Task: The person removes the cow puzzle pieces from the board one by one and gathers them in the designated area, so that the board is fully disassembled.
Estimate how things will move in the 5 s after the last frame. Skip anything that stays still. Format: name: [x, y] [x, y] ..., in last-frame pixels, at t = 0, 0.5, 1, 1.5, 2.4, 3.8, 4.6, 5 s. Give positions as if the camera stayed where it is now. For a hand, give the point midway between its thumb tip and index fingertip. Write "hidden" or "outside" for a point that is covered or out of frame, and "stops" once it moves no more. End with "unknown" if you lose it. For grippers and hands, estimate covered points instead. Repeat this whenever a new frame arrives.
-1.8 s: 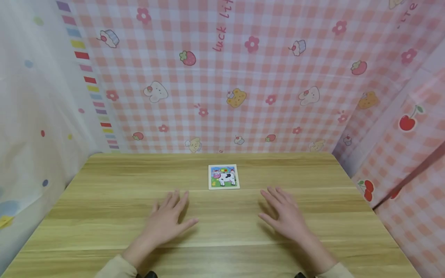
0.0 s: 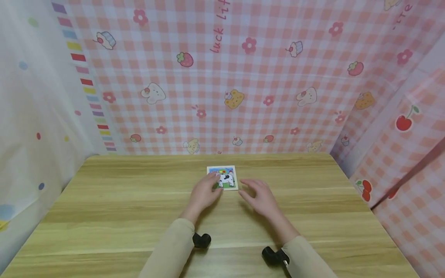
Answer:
wooden cow puzzle board: [222, 178] [223, 178] [224, 186] [225, 197] hidden [225, 212] stops
blue and pink corner puzzle piece: [213, 171] [213, 171] [215, 177] [215, 187] hidden [215, 202] stops
puzzle piece with colorful tree: [222, 171] [222, 171] [223, 178] [224, 189] hidden hidden hidden hidden
blue corner puzzle piece with barn: [230, 171] [230, 171] [231, 179] [234, 190] hidden hidden hidden hidden
left hand: [221, 180] [220, 180] [221, 188] [221, 200] unknown
right hand: [238, 184] [238, 179] [236, 174] [232, 179] [224, 190] [212, 198] stops

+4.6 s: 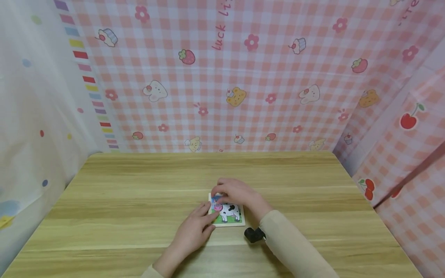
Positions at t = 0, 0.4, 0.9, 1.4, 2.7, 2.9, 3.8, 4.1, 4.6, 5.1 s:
blue and pink corner puzzle piece: [216, 199] [216, 199] [216, 199] [216, 197] [246, 196] [252, 195] [279, 190] stops
right hand: [213, 198] [212, 198] [212, 197] [213, 192] [242, 189] [249, 188] [272, 183] [273, 184] [274, 184] [275, 180]

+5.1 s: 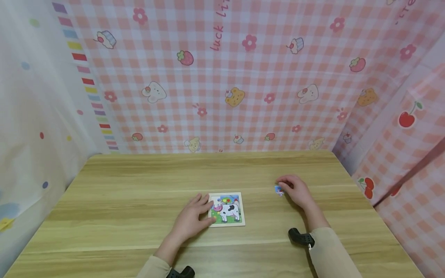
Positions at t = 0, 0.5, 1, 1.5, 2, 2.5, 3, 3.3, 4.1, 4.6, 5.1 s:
right hand: [275, 180] [271, 178] [254, 184] [234, 193] [224, 197] [220, 200] [220, 201] [220, 200] [220, 199] stops

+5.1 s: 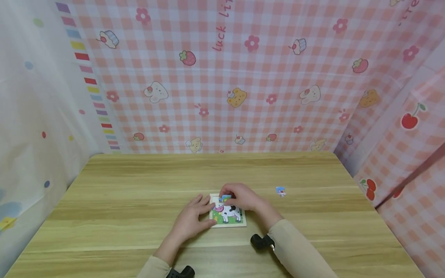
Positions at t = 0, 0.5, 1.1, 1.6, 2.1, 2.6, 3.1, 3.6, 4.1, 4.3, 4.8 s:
puzzle piece with colorful tree: [225, 198] [225, 198] [229, 196] [242, 196] [260, 197] [278, 194] [293, 193] stops
right hand: [221, 197] [221, 198] [223, 195] [236, 195] [253, 196] [271, 192] [285, 190] [286, 187] stops

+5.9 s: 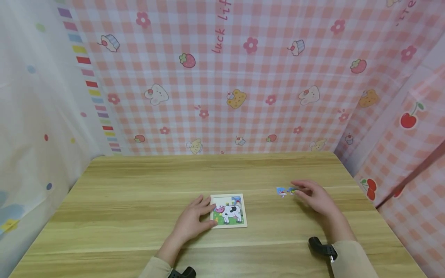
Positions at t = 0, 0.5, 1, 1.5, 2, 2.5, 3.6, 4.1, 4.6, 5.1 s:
right hand: [289, 185] [271, 187] [251, 191] [235, 195] [232, 202] [233, 203] [232, 201] [230, 198] stops

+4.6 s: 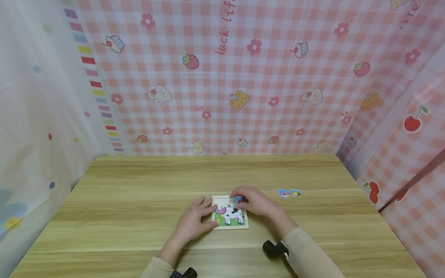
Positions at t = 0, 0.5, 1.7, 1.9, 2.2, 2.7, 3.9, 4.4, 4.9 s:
blue corner puzzle piece with barn: [237, 200] [238, 199] [279, 200] [285, 200] [294, 200] [305, 199] [308, 193] stops
right hand: [231, 200] [232, 199] [271, 196] [277, 196] [285, 196] [296, 193] [301, 188] [303, 185] [306, 187]

